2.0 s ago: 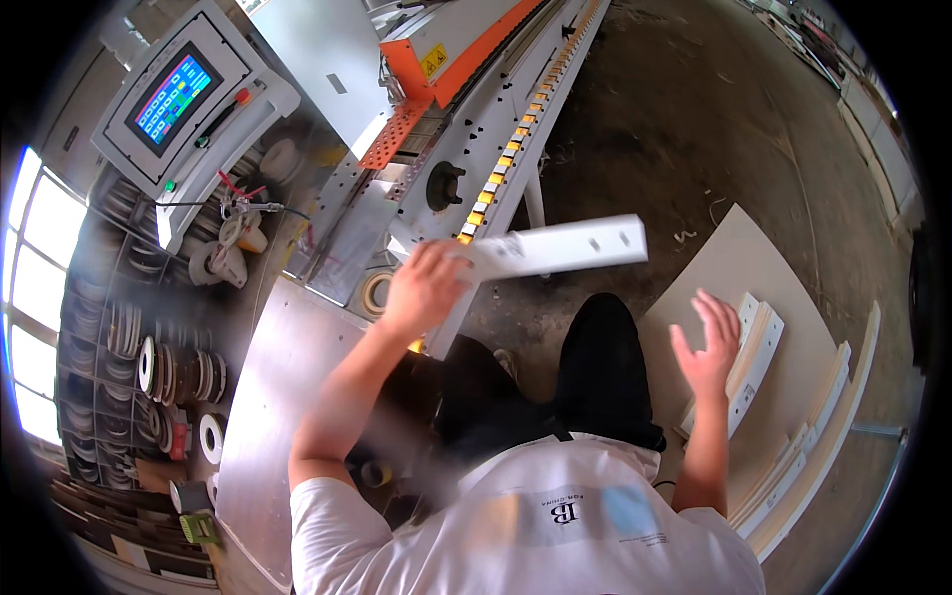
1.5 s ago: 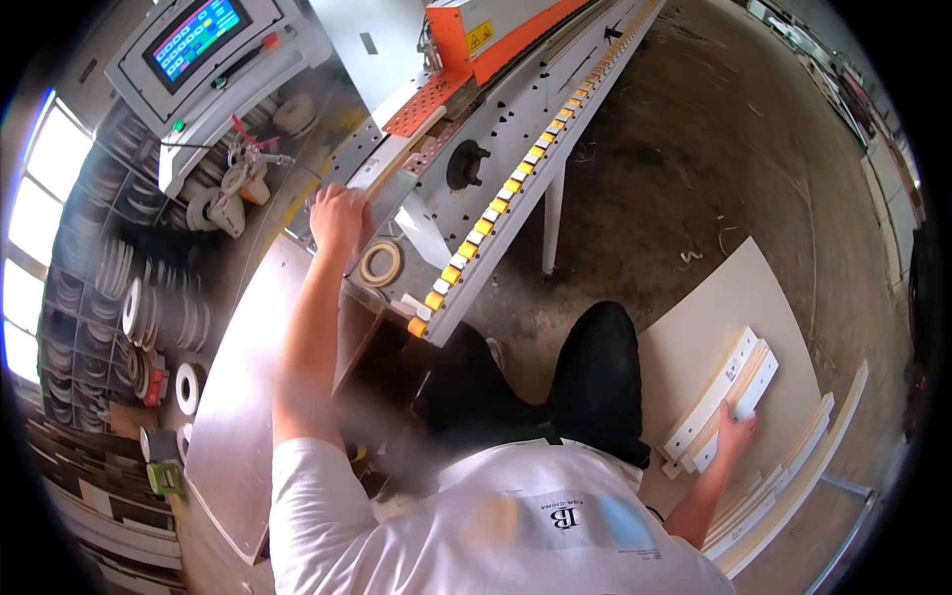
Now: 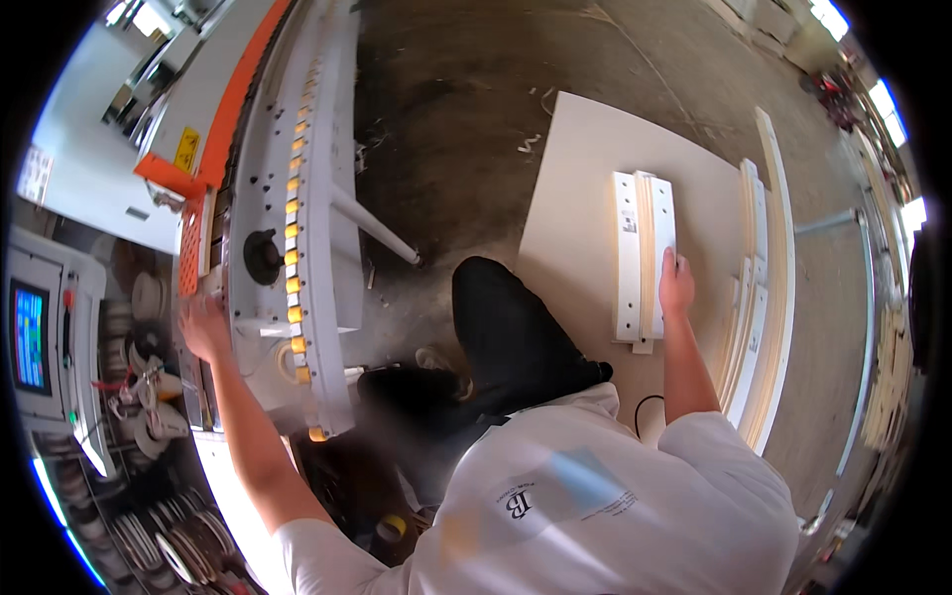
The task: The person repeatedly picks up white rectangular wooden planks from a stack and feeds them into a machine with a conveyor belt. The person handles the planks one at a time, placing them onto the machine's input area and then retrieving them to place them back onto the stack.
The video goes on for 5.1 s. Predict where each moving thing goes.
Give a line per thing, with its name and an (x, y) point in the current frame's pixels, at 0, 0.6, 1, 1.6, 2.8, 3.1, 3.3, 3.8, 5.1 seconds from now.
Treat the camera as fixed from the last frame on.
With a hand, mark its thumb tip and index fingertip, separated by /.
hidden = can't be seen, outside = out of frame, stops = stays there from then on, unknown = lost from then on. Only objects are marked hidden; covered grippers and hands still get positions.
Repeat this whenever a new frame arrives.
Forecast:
white drilled wooden plank: (662, 256) (667, 261) (691, 251) (604, 249) (447, 359) (366, 300) (256, 275) (208, 325) hidden
left hand: (208, 297)/(199, 295) (219, 320)/(217, 321) (221, 322)/(219, 321) (353, 321)/(346, 299) (405, 362)/(392, 348) (339, 360)/(321, 342) (262, 359)/(243, 346) (217, 361)/(214, 360) (214, 306)/(212, 313)
right hand: (668, 254)/(676, 258) (655, 256)/(672, 257) (693, 242)/(692, 243) (617, 234)/(612, 225) (498, 302)/(494, 288) (472, 322)/(469, 296) (485, 324)/(485, 302) (485, 333)/(486, 315) (567, 279)/(575, 269)

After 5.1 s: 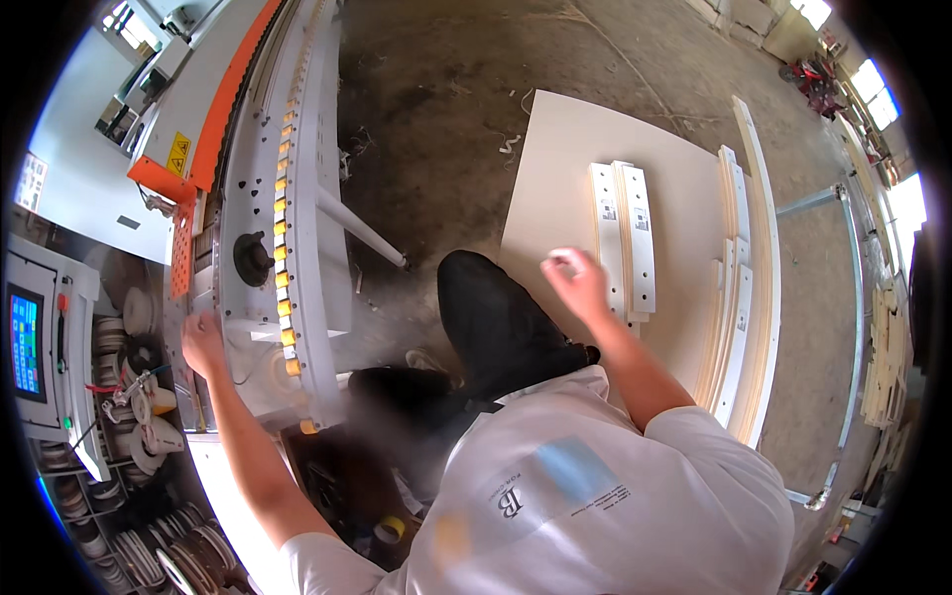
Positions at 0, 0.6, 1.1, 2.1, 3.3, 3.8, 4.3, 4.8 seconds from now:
white drilled wooden plank: (640, 239) (640, 239) (645, 244) (503, 269) (198, 328) (196, 326) (192, 266) hidden
left hand: (204, 312)/(202, 320) (206, 316)/(204, 325) (209, 322)/(207, 331) (424, 320)/(421, 293) (211, 367)/(204, 362) (208, 366)/(203, 363) (202, 299)/(197, 303) (203, 311)/(201, 326)
right hand: (548, 266)/(555, 256) (646, 248)/(665, 246) (644, 251)/(652, 252) (507, 266)/(511, 257) (472, 334)/(468, 318) (473, 333)/(469, 320) (470, 328)/(469, 317) (469, 323)/(470, 311)

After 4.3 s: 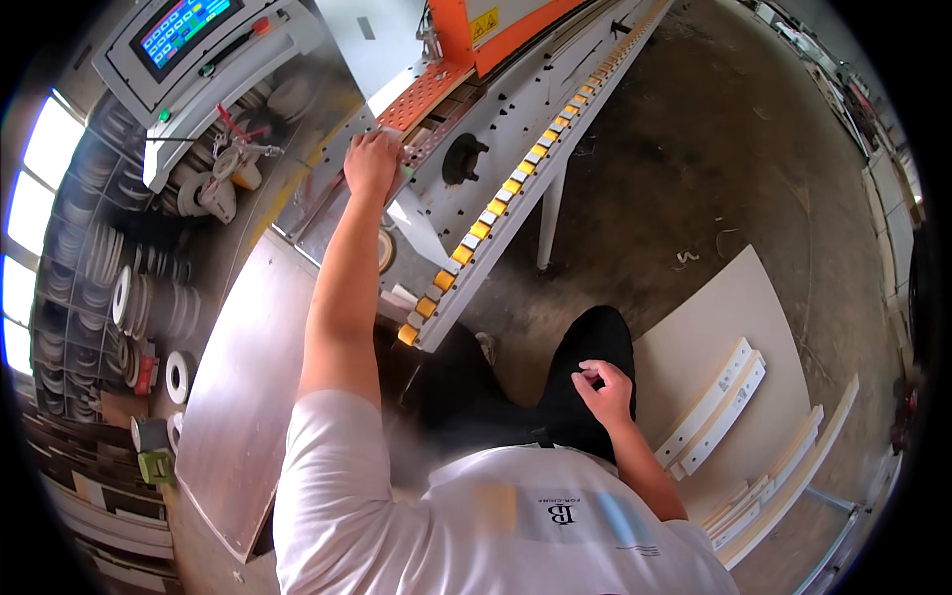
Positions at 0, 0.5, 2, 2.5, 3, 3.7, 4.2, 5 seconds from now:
white drilled wooden plank: (727, 416) (727, 416) (653, 336) (611, 345) (418, 157) (371, 157) (413, 108) hidden
left hand: (396, 144)/(388, 141) (387, 153)/(370, 160) (543, 295)/(565, 284) (525, 305)/(538, 294) (368, 213)/(365, 193) (354, 192)/(350, 187) (396, 146)/(389, 143) (373, 160)/(362, 173)
right hand: (578, 374)/(585, 367) (581, 371)/(589, 363) (669, 394)/(692, 375) (642, 391)/(666, 377) (618, 384)/(634, 371) (575, 379)/(583, 364) (577, 373)/(585, 357) (683, 398)/(693, 398)

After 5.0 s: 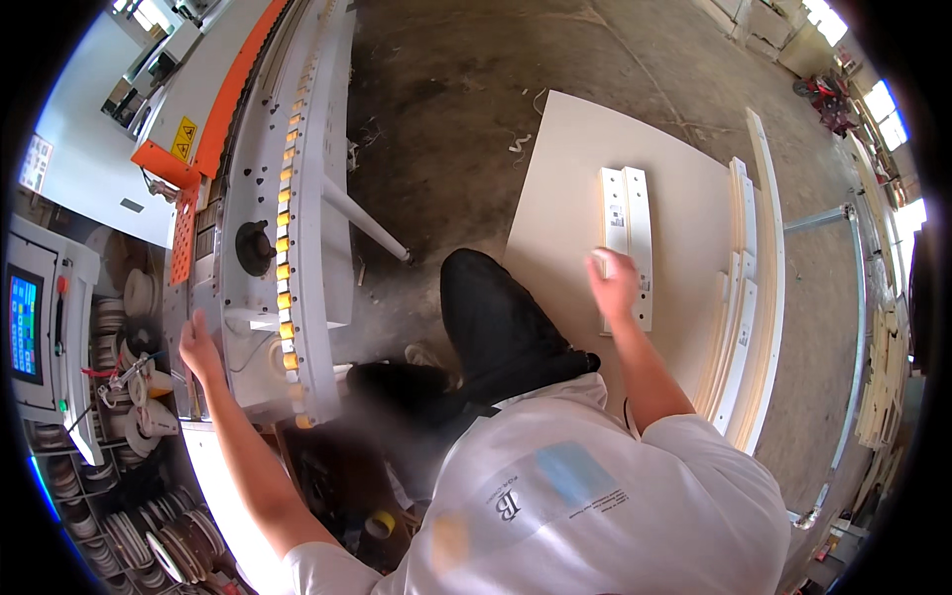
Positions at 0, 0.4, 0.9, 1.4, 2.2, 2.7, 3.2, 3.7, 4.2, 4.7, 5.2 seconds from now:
white drilled wooden plank: (640, 247) (640, 242) (634, 242) (646, 206) (495, 275) (231, 281) (189, 332) (189, 305) (187, 255) hidden hidden
left hand: (198, 313)/(202, 328) (201, 313)/(204, 326) (203, 312)/(205, 326) (210, 310)/(210, 324) (413, 335)/(401, 311) (246, 367)/(226, 358) (208, 377)/(203, 374) (205, 340)/(202, 343) (201, 295)/(192, 294) (199, 310)/(195, 315) (203, 315)/(199, 322)
right hand: (587, 261)/(597, 253) (630, 274)/(651, 269) (635, 264)/(651, 258) (642, 225)/(637, 220) (495, 293)/(494, 290) (468, 327)/(469, 312) (465, 332)/(465, 317) (469, 326)/(468, 315) (465, 324)/(466, 313) (465, 317)/(475, 317) (627, 256)/(650, 247)

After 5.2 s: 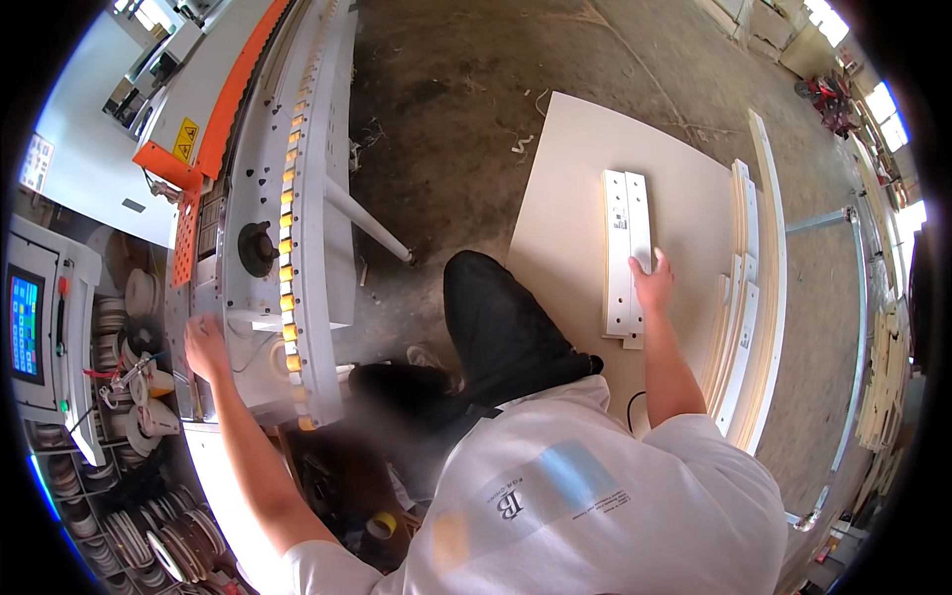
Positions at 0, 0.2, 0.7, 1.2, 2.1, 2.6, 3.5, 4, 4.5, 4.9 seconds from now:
white drilled wooden plank: (640, 250) (642, 250) (668, 241) (595, 250) (303, 265) (200, 325) (194, 285) (195, 264) hidden hidden
left hand: (206, 315)/(202, 322) (205, 316)/(202, 322) (207, 316)/(204, 321) (306, 303)/(297, 289) (290, 361)/(269, 350) (215, 379)/(204, 371) (206, 330)/(205, 330) (207, 309)/(202, 311) (218, 321)/(219, 325) (208, 324)/(209, 340)
right hand: (630, 259)/(654, 250) (637, 268)/(647, 271) (662, 255)/(657, 255) (576, 250)/(575, 248) (474, 339)/(475, 323) (474, 337)/(474, 325) (478, 333)/(477, 324) (477, 333)/(477, 324) (477, 332)/(476, 322) (540, 275)/(546, 271)

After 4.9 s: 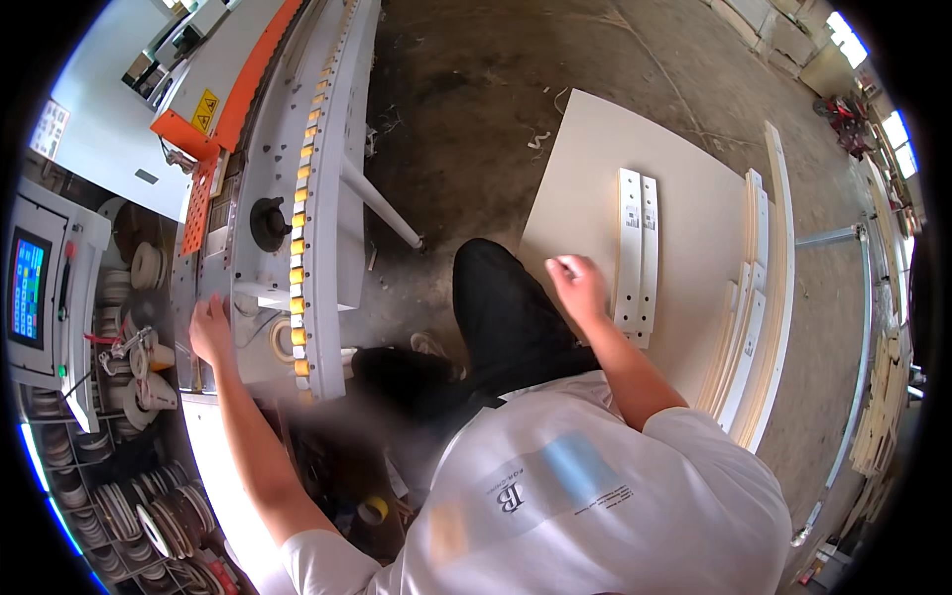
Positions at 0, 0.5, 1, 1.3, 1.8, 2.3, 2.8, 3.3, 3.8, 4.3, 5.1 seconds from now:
white drilled wooden plank: (631, 250) (630, 248) (633, 249) (635, 240) (630, 229) (534, 259) (400, 269) (215, 282) (199, 298) (201, 245) hidden
left hand: (214, 295)/(214, 311) (215, 297)/(214, 312) (215, 296)/(215, 312) (216, 293)/(216, 310) (224, 297)/(222, 304) (446, 316)/(439, 284) (358, 335)/(342, 317) (230, 341)/(218, 333) (211, 336)/(208, 330) (215, 282)/(213, 280) (222, 285)/(218, 287)
right hand: (551, 266)/(557, 262) (620, 269)/(649, 260) (636, 269)/(652, 263) (640, 245)/(646, 247) (629, 227)/(624, 226) (542, 254)/(542, 248) (480, 300)/(479, 290) (478, 317)/(482, 307) (480, 317)/(483, 307) stops

